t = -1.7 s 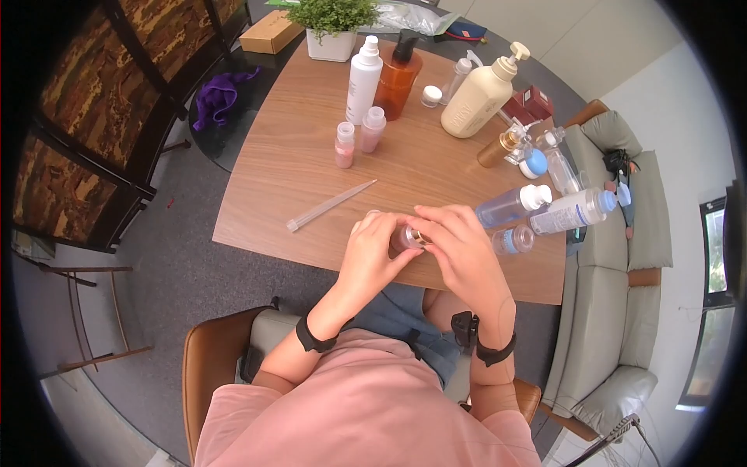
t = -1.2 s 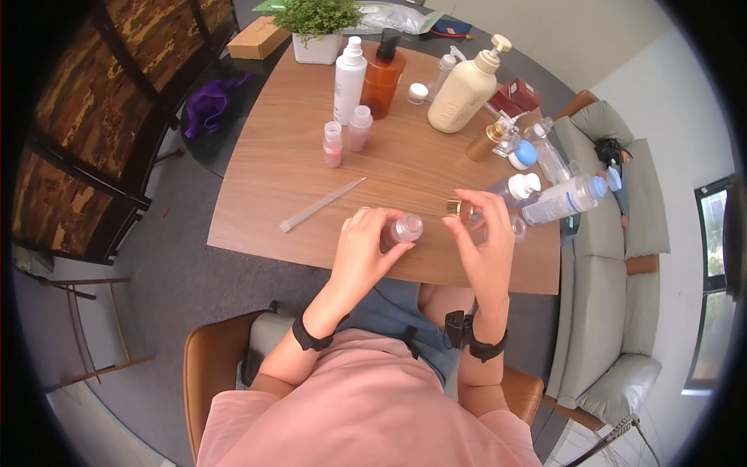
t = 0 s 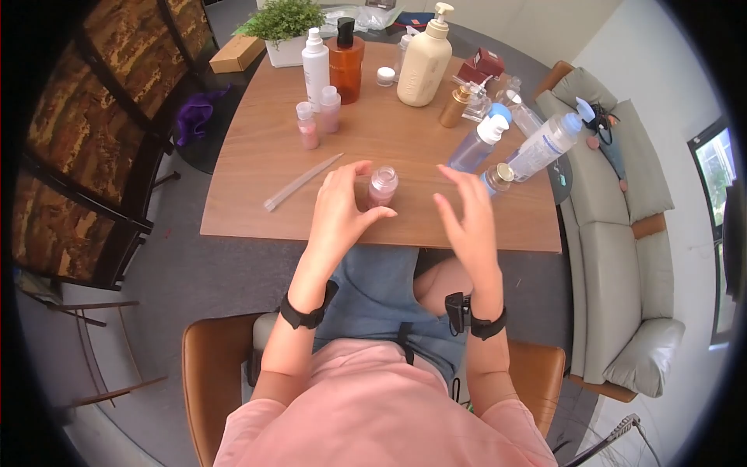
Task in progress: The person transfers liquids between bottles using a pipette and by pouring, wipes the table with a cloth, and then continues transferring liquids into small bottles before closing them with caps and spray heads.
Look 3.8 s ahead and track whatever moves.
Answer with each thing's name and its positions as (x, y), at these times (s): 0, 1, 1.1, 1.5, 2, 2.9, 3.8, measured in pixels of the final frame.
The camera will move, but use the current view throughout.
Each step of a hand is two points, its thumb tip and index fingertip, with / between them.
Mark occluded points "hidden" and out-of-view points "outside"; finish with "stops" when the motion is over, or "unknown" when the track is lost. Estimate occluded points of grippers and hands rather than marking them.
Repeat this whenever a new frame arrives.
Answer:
wide pink bottle: (382, 187) (388, 188) (389, 186) (395, 181) (401, 186) (400, 188) (382, 178)
translucent bottle cap: hidden (344, 183) (341, 177) (381, 156) (397, 172) stops
left hand: (386, 208)/(366, 169) (343, 190)/(345, 169) (342, 183)/(344, 164) (380, 170)/(391, 145) (397, 183)/(415, 160) (408, 189)/(431, 141) (408, 185)/(422, 148)
right hand: (439, 199)/(446, 169) (379, 205)/(391, 177) (380, 204)/(394, 175) (387, 194)/(402, 166) (386, 194)/(401, 167) (387, 193)/(403, 168) (373, 194)/(395, 174)

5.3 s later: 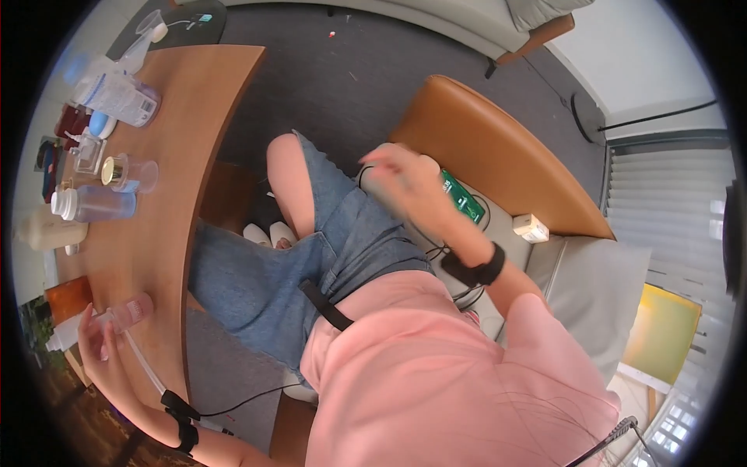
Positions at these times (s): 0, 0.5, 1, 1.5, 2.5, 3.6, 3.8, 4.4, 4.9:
clear plastic pipette: (142, 361) (142, 361) (142, 361) (142, 361) (142, 361) (124, 364) (123, 348) (120, 337) (109, 338)
left hand: (104, 324)/(90, 307) (100, 320)/(89, 303) (101, 324)/(91, 306) (103, 327)/(91, 308) (126, 397)/(107, 388) (139, 388)/(134, 393) (136, 373)/(132, 378) (137, 367)/(128, 368) (124, 355)/(111, 358)
right hand: (381, 176)/(374, 162) (493, 219)/(495, 202) (488, 217)/(496, 195) (481, 209)/(485, 190) (136, 333)/(94, 303) (135, 294)/(99, 260) (137, 297)/(100, 267) stops

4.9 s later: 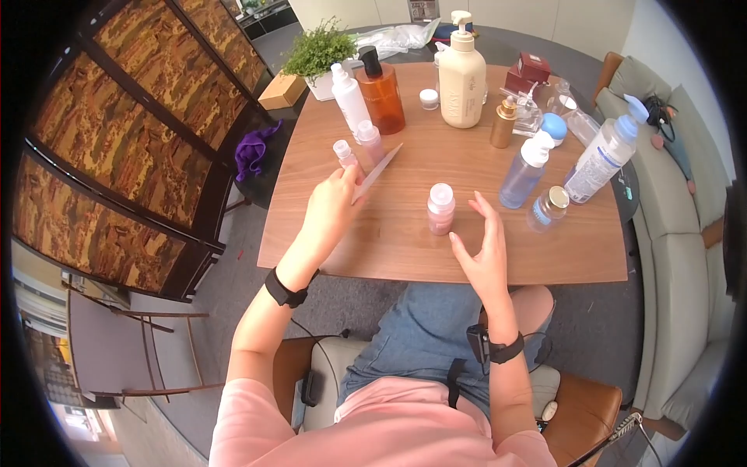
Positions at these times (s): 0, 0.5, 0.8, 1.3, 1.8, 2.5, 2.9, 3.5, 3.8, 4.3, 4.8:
wide pink bottle: (441, 214) (441, 214) (441, 214) (441, 214) (441, 213) (322, 185) (333, 177) (341, 171) stops
translucent bottle cap: (441, 195) (441, 195) (441, 195) (441, 195) (440, 197) (309, 167) (320, 158) (329, 151) stops
left hand: (362, 197)/(355, 179) (349, 176)/(329, 164) (351, 158)/(337, 135) (421, 195)/(412, 155) (445, 227)/(444, 179) (329, 185)/(309, 146) (337, 176)/(318, 138) (344, 171)/(326, 126) (348, 172)/(327, 121) (349, 177)/(335, 125) (370, 213)/(350, 157)
right hand: (454, 237)/(479, 194) (453, 236)/(479, 195) (454, 237)/(478, 196) (454, 236)/(477, 197) (455, 236)/(478, 196) (456, 235)/(478, 197) (456, 235)/(478, 197) (455, 236)/(478, 197) (456, 236)/(479, 197) (467, 231)/(484, 192) (527, 168)/(562, 127)

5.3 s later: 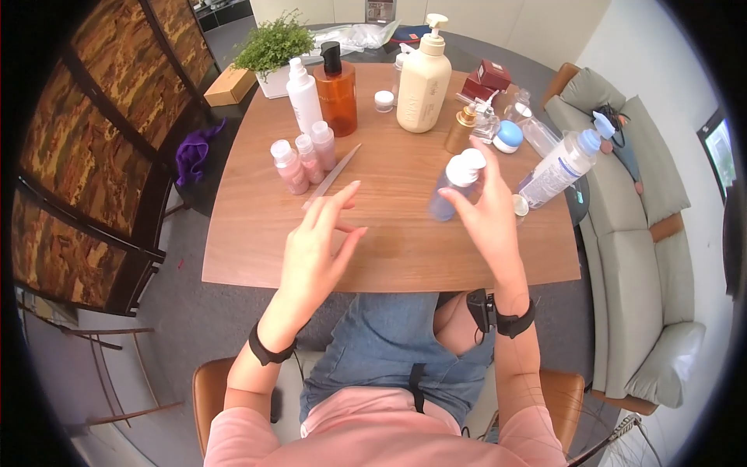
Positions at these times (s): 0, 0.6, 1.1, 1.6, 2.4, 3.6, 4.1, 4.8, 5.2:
clear plastic pipette: (331, 176) (331, 176) (331, 176) (331, 176) (331, 176) (322, 153) (296, 182) (394, 162) (410, 151)
translucent blue bottle: (448, 196) (384, 218) stops
white pump head with tube: (466, 167) (393, 189) (463, 152) (495, 181) (449, 230) (470, 241) (489, 250) stops
left hand: (360, 236)/(356, 183) (400, 228)/(375, 198) (404, 231)/(378, 197) (404, 232)/(378, 197) (381, 238)/(359, 184) (288, 187)/(278, 180) (225, 178)/(227, 159) (373, 158)/(406, 110) (341, 146)/(352, 96)
right hand: (442, 191)/(473, 140) (381, 214)/(404, 177) (436, 178)/(451, 137) (484, 203)/(499, 165) (469, 243)/(452, 213) (479, 264)/(473, 245) (488, 272)/(487, 252) (485, 273)/(484, 252) (476, 275)/(477, 255)

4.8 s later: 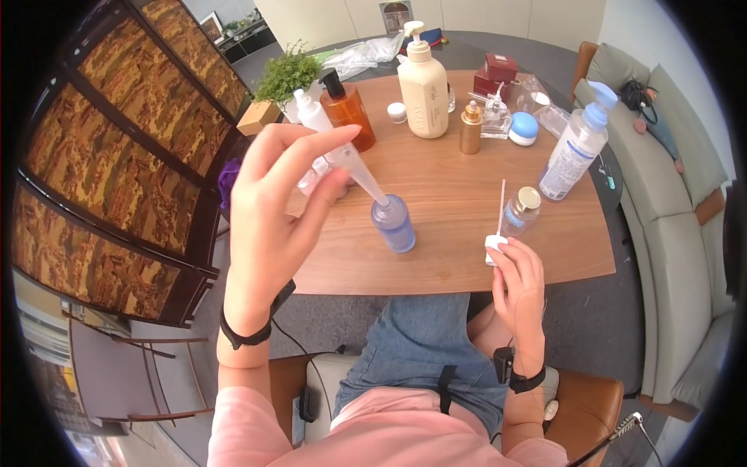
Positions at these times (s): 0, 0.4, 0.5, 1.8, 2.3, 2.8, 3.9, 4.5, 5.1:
wide pink bottle: (315, 187) (315, 187) (315, 187) (315, 246) (374, 292) (389, 278) (402, 240) (403, 212) (446, 127)
translucent bottle cap: (305, 179) (305, 179) (305, 179) (300, 234) (363, 264) (365, 279) (358, 234) (279, 156) (315, 138)
clear plastic pipette: (361, 173) (375, 161) stops
white pump head with tube: (495, 248) (495, 248) (489, 243) (473, 236) stops
left hand: (332, 173)/(344, 130) (316, 166)/(316, 125) (305, 168)/(297, 129) (337, 261)/(291, 191) (375, 311)/(353, 223) (387, 305)/(371, 253) (373, 269)/(394, 181) (308, 160)/(283, 135) (344, 155)/(347, 133)
right hand: (499, 271)/(492, 250) (491, 274)/(489, 253) (488, 270)/(485, 250) (417, 305)/(411, 274) (375, 322)/(380, 269) (373, 304)/(382, 255) (374, 273)/(395, 216) (382, 250)/(407, 187) (432, 159)/(451, 103)

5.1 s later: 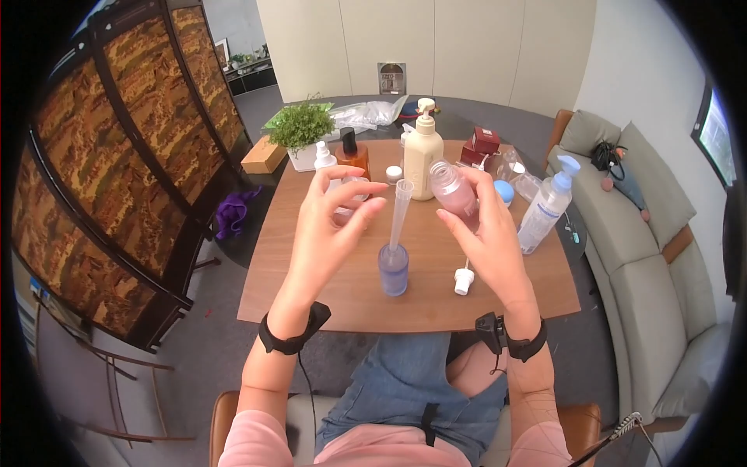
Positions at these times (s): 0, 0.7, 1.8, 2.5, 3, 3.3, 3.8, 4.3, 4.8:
wide pink bottle: (454, 191) (440, 183) (440, 177) (441, 177) (441, 177) (441, 176) (441, 176) (439, 176) (438, 184)
translucent bottle cap: (354, 187) (374, 186) (373, 189) (373, 189) (374, 189) (374, 189) (373, 189) (369, 193) (367, 194)
left hand: (379, 204)/(382, 188) (410, 210)/(395, 202) stops
right hand: (442, 214)/(460, 175) (445, 207)/(445, 166) (461, 195)/(443, 155) (461, 195)/(444, 155) (461, 195)/(444, 155) (461, 195)/(443, 154) (461, 194)/(443, 154) (462, 193)/(442, 153) (445, 207)/(440, 163)

